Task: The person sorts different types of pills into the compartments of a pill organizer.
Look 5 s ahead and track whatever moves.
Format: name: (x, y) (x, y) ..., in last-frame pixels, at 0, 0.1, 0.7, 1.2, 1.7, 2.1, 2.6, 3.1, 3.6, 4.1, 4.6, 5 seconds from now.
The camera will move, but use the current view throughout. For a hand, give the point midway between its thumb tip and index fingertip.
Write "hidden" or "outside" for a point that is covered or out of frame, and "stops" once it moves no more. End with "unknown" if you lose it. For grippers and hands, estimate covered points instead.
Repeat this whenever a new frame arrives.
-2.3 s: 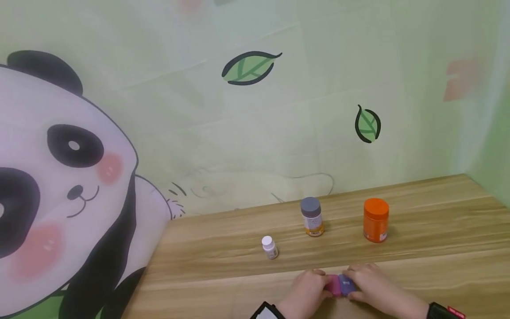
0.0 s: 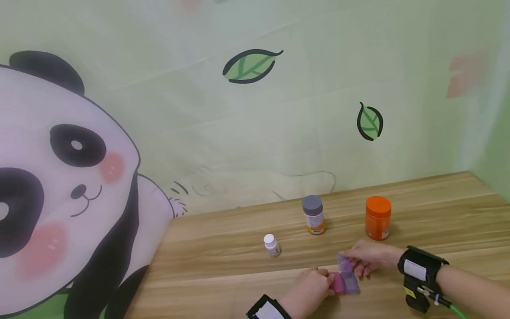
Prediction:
three-compartment pill organizer: (339, 283) (339, 283) (341, 281) (339, 279) (338, 276) (334, 270) stops
orange pill bottle: (378, 223) (378, 223) (378, 223) (378, 223) (378, 223) (374, 225) (352, 264) (348, 294) (350, 299) (352, 298) (354, 313) (352, 315)
orange bottle cap: (379, 206) (379, 206) (379, 206) (379, 205) (379, 206) (377, 205) (353, 242) (348, 274) (351, 279) (352, 278) (357, 296) (353, 299)
left hand: (324, 279) (324, 278) (325, 276) (328, 270) (325, 275) (328, 271) (337, 259) (347, 280) (348, 283) (350, 283) (346, 296) (346, 299)
right hand: (334, 251) (334, 251) (358, 212) (363, 200) (362, 209) (361, 209) (339, 244) (333, 273) (337, 273) (336, 267) (334, 282) (341, 282)

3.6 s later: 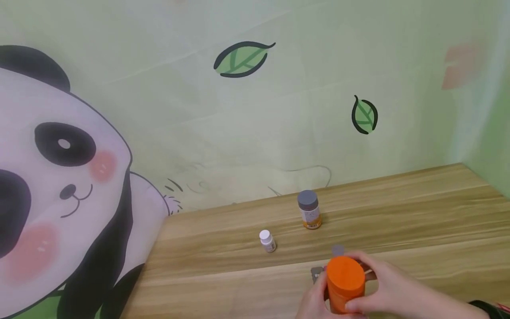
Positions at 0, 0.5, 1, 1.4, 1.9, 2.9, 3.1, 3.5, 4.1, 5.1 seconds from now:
orange pill bottle: (345, 293) (347, 293) (349, 308) (347, 310) (341, 300) (345, 298) (347, 299) (351, 306) (347, 293) (349, 301)
orange bottle cap: (346, 274) (347, 273) (351, 291) (347, 294) (347, 288) (346, 276) (347, 279) (352, 287) (349, 274) (349, 290)
left hand: (343, 278) (345, 278) (341, 291) (341, 294) (338, 283) (345, 280) (344, 283) (344, 287) (339, 276) (334, 287)
right hand: (332, 268) (331, 263) (329, 278) (336, 278) unknown

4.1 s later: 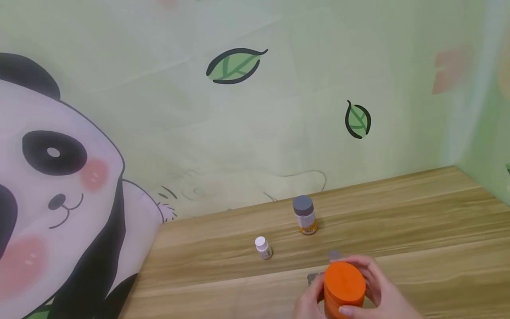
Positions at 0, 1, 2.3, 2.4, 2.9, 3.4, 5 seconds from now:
orange bottle cap: (345, 281) (345, 297) (346, 283) (346, 283) (343, 289) (348, 302) (373, 232)
left hand: (335, 283) (331, 294) (335, 284) (334, 284) unknown
right hand: (334, 272) (335, 287) (332, 271) (332, 272) (331, 279) (336, 290) (358, 227)

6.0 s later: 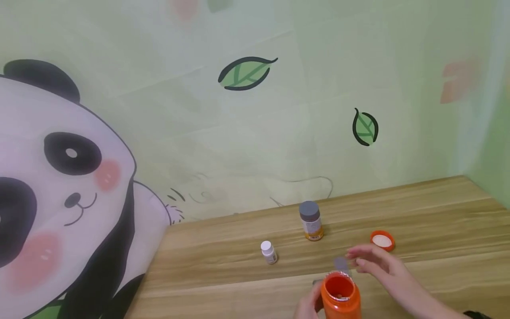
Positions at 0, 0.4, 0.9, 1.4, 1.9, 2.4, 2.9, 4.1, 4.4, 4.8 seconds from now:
three-compartment pill organizer: (340, 266) (340, 266) (340, 266) (340, 266) (340, 266) (335, 288) stops
orange pill bottle: (341, 297) (342, 298) (344, 298) (346, 297) (366, 283) (379, 277) (379, 276) (368, 275) (366, 274) (364, 273)
left hand: (331, 288) (336, 286) (335, 289) (337, 290) (328, 287) (318, 280) (321, 284) stops
right hand: (342, 247) (339, 278) (333, 283) (333, 282) (350, 269) (361, 265) (362, 269) (356, 267) stops

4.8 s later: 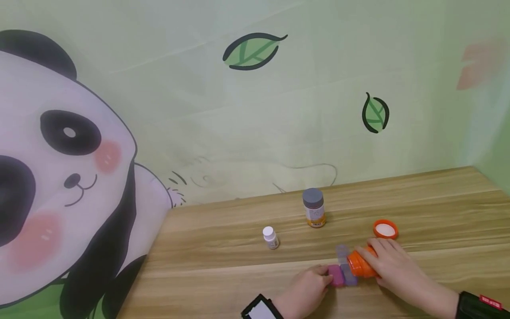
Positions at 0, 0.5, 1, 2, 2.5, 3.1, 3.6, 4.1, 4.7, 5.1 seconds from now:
three-compartment pill organizer: (337, 276) (337, 275) (336, 275) (336, 275) (338, 277) (344, 263) stops
orange pill bottle: (366, 262) (363, 262) (360, 261) (364, 261) (366, 262) (357, 279) (353, 285) (345, 288) (340, 291) (342, 293)
left hand: (321, 274) (321, 273) (322, 273) (323, 272) (322, 273) (343, 275) (346, 275) (340, 275) (335, 281) (332, 285)
right hand: (355, 255) (350, 246) (347, 246) (352, 255) (350, 254) (344, 264) (341, 270) (355, 244) (365, 223) (366, 224)

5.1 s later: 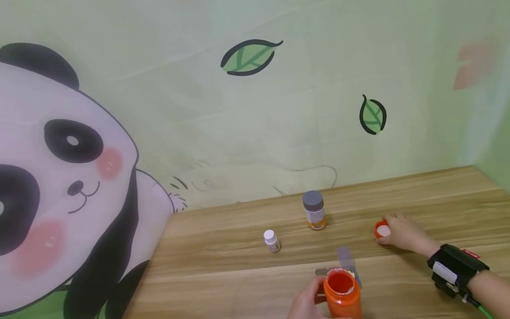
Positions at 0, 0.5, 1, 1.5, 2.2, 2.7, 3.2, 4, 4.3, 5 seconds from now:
orange pill bottle: (343, 295) (345, 296) (346, 293) (348, 291) (350, 295) (350, 295) (350, 295) (356, 302) (359, 304) (357, 294)
orange bottle cap: (385, 230) (383, 226) (368, 242) (361, 260) (353, 273) (352, 275) (348, 274) (356, 280) (361, 283) (360, 273)
left hand: (333, 287) (335, 288) (341, 282) (342, 279) (346, 280) (347, 280) (344, 279) (349, 286) (349, 287) (350, 278)
right hand: (367, 225) (368, 223) (352, 235) (344, 247) (338, 283) (335, 280) (344, 269) (345, 269) (349, 274) (346, 265)

